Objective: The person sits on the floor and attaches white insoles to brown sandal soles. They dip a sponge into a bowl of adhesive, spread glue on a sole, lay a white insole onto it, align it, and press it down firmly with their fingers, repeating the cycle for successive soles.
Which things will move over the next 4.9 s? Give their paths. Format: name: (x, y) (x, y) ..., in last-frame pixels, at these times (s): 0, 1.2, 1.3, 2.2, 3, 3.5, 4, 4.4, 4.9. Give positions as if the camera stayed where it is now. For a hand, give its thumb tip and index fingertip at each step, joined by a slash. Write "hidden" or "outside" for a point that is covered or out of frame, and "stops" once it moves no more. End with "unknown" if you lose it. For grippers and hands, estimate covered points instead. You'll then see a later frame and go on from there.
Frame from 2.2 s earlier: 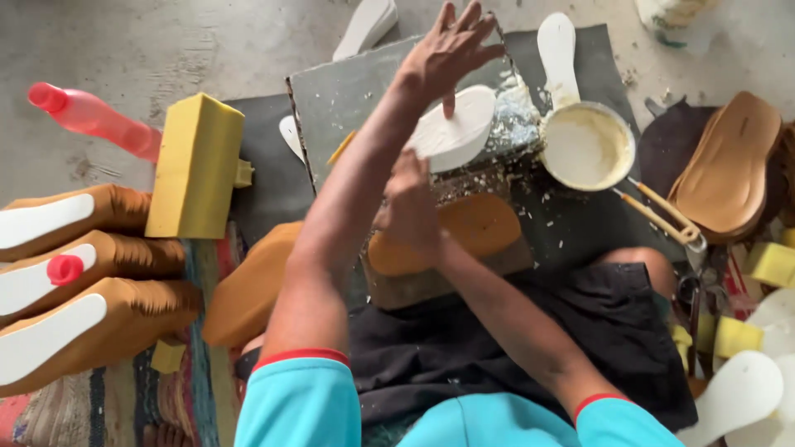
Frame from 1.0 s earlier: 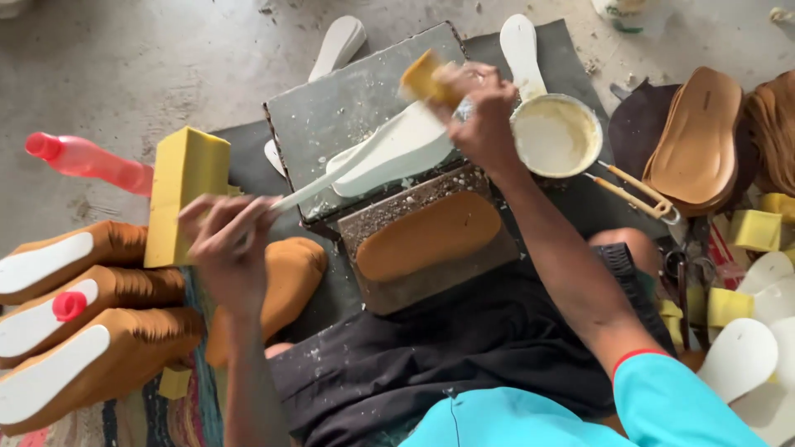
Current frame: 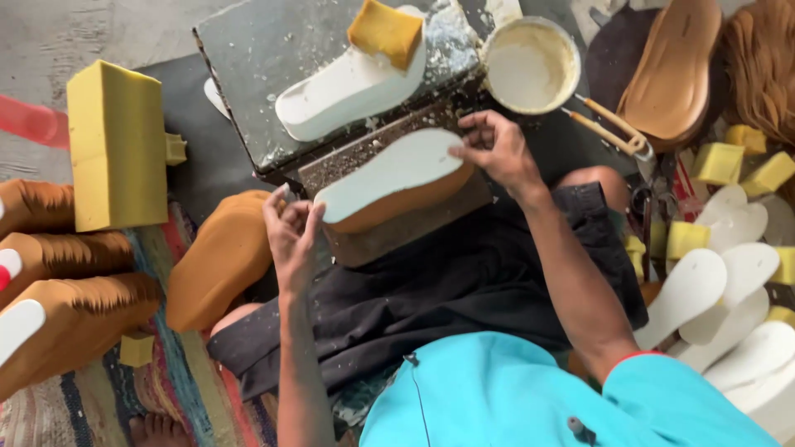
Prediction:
brown sandal sole: (224, 258) (224, 258) (224, 258) (224, 258) (224, 258) (201, 246) (360, 234) (400, 175) (408, 184)
left hand: (319, 204)/(287, 184) (347, 205)/(326, 196) (346, 205)/(327, 196) (192, 326)/(182, 340) (181, 300)/(174, 313) (178, 285)/(167, 292) (297, 263)/(274, 247) (332, 225)/(316, 215) (349, 220)/(337, 220)
right hand: (454, 148)/(463, 125) (451, 198)/(416, 174) (447, 199)/(411, 180) (453, 226)/(455, 208) (471, 212)/(476, 198) (458, 207)/(468, 192) (434, 237)/(425, 209) (466, 160)/(473, 150) (464, 169)/(480, 154)

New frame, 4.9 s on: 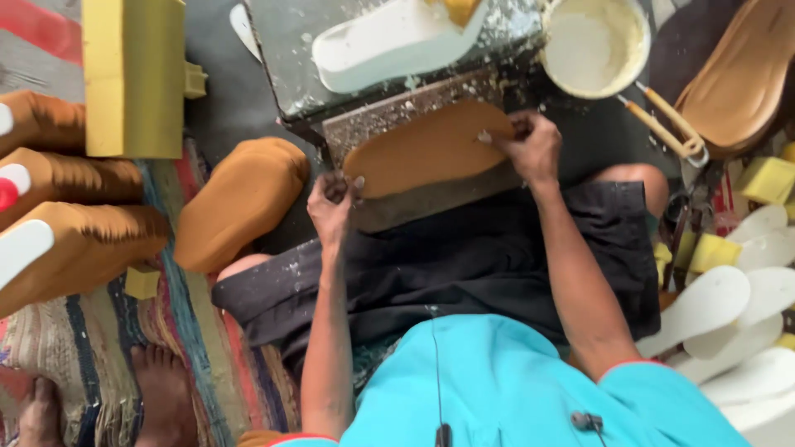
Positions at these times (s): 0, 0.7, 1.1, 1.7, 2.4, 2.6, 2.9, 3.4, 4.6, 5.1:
yellow glue sponge: (457, 9) outside outside outside outside outside (294, 25) outside outside outside
white insole: (395, 34) (395, 34) (395, 34) (395, 34) (395, 34) (395, 34) (395, 34) (395, 34) (345, 105) (404, 210)
brown sandal sole: (427, 148) (423, 115) stops
left hand: (359, 179)/(345, 178) (331, 67)/(308, 33) (329, 60)/(314, 40) (318, 59)/(319, 45) (324, 61)/(315, 60) outside outside (322, 59)/(323, 28) (267, 179)/(265, 173) (322, 239)/(321, 227)
right hand: (486, 137)/(506, 122) outside (581, 26)/outside (447, 12)/outside outside outside (342, 100)/(345, 61) (407, 47)/outside (443, 113)/(444, 87) (455, 168)/(456, 134)

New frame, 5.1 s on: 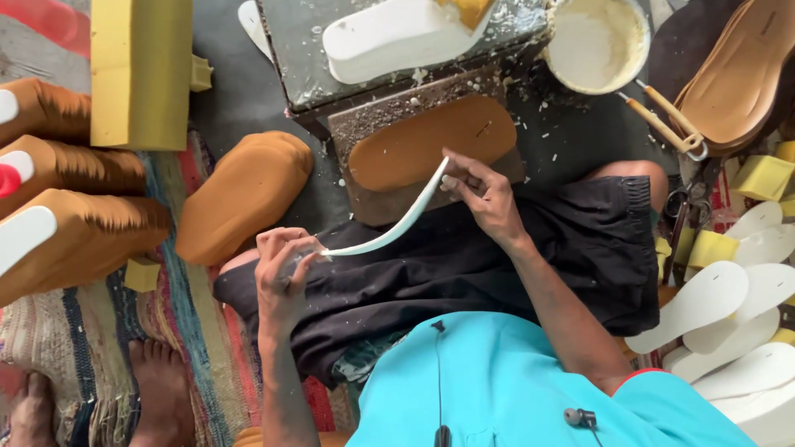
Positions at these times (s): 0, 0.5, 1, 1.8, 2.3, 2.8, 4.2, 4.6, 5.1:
white insole: (397, 227) (426, 121) (415, 133) (418, 135) (416, 134) (424, 138) (415, 135) (415, 135) hidden
brown sandal sole: (242, 199) (242, 199) (242, 199) (242, 199) (242, 199) (241, 200) (268, 173) (379, 235) (430, 125)
left hand: (316, 256)/(315, 245) (347, 159)/(325, 142) (358, 159)/(335, 148) (360, 157)/(342, 147) (291, 157)/(284, 141) (218, 190)/(204, 183) (261, 188)/(248, 157) (362, 255)/(370, 216) (350, 148)/(344, 128)
right hand: (448, 184)/(448, 150) (494, 114)/(510, 89) (479, 127)/(484, 120) (456, 168)/(430, 134) (456, 171)/(428, 135) (467, 172)/(436, 137) (459, 165)/(457, 144) (431, 233)/(420, 212) (489, 106)/(488, 96)

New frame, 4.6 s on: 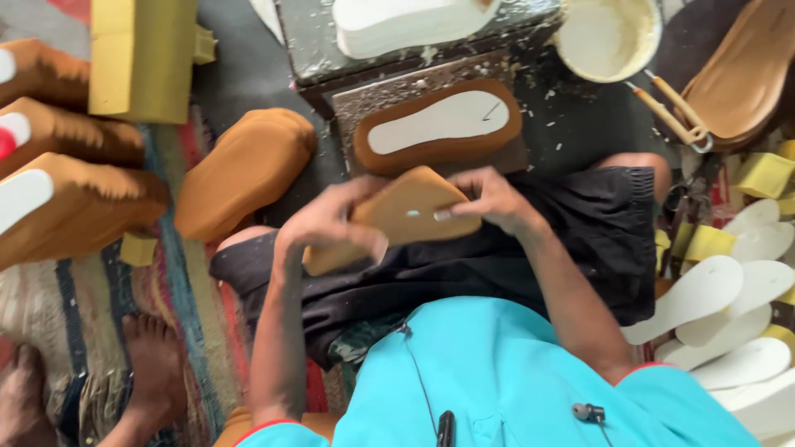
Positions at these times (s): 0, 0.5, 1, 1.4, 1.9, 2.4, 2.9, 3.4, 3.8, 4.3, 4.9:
yellow glue sponge: hidden outside outside outside outside outside (640, 17) outside outside outside (429, 38)
brown sandal sole: (395, 217) (455, 112) (444, 116) (449, 129) stops
left hand: (375, 235)/(385, 198) (372, 128)/(367, 107) (363, 138)/(350, 124) (617, 251)/(632, 222) (683, 338)/(722, 341) (374, 47)/(374, 24) (360, 65)/(359, 35) (357, 64)/(363, 40) (340, 55)/(368, 39) outside outside
right hand: (445, 219)/(435, 198) (515, 97)/(515, 86) (503, 111)/(529, 97) (497, 102)/(504, 103) (519, 79)/(506, 72) outside (632, 40)/(640, 20) (556, 12)/outside outside (478, 6)/outside (424, 85)/(421, 34)

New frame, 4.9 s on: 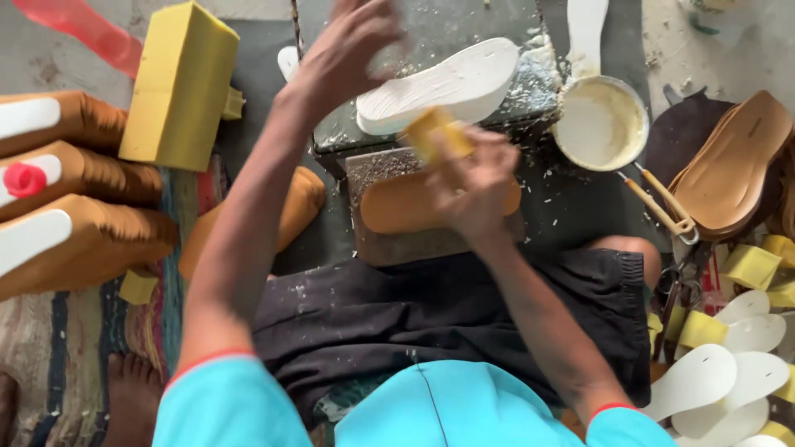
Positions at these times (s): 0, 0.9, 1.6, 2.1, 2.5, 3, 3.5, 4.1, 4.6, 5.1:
yellow glue sponge: (437, 135) (568, 45) (509, 117) stops
white insole: (440, 84) (464, 98) (437, 249) (457, 210) (445, 213) (451, 212) stops
brown sandal sole: (286, 211) (286, 211) (286, 211) (286, 211) (286, 211) (286, 211) (286, 211) (270, 245) (396, 288) (427, 313)
left hand: (397, 75)/(409, 45) (338, 107)/(334, 92) (350, 246)/(349, 239) (378, 225)/(360, 209) (387, 220)/(369, 205) (393, 222)/(373, 206) (356, 215)/(344, 191) (268, 212)/(258, 201) (396, 281)/(406, 260) (407, 326)/(422, 284)
right hand: (430, 170)/(430, 132) (528, 74)/(554, 47) (497, 226)/(504, 208) (509, 203)/(534, 184) (505, 218)/(501, 217) (487, 242)/(459, 209) (479, 282)/(471, 263) (447, 372)/(436, 357) (450, 291)/(450, 276) (458, 313)/(463, 296)

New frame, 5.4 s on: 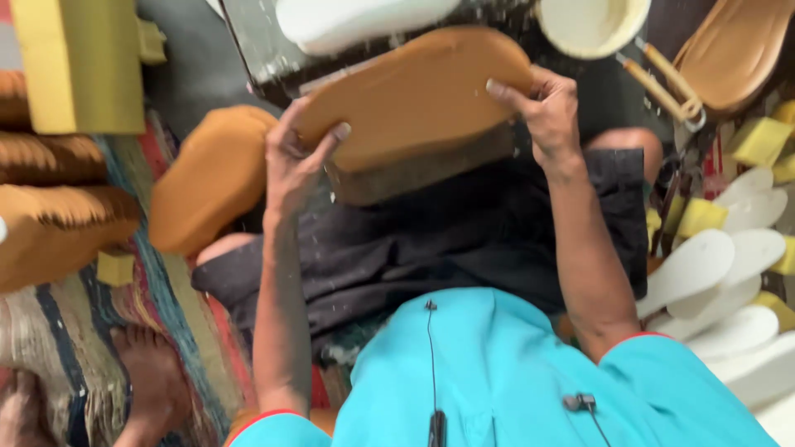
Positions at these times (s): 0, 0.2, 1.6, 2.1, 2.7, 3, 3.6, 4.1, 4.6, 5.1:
yellow glue sponge: outside outside outside outside outside outside (325, 74) outside outside outside
white insole: (360, 12) (360, 12) (360, 12) (360, 12) (360, 12) (360, 12) (360, 12) (360, 12) (291, 57) (387, 178)
brown sandal sole: (415, 99) (417, 112) (395, 126) stops
left hand: (349, 148)/(339, 119) (344, 145)/(334, 121) (290, 71)/(273, 31) (293, 72)/(274, 34) (273, 68)/(285, 47) (293, 53)/(286, 10) outside (272, 66)/(281, 21) (154, 117)/(147, 103) (304, 222)/(297, 217)
right hand: (492, 95)/(494, 84) (489, 104)/(494, 90) outside outside (350, 9)/outside outside (353, 109)/(332, 68) outside outside (477, 163)/(473, 150)

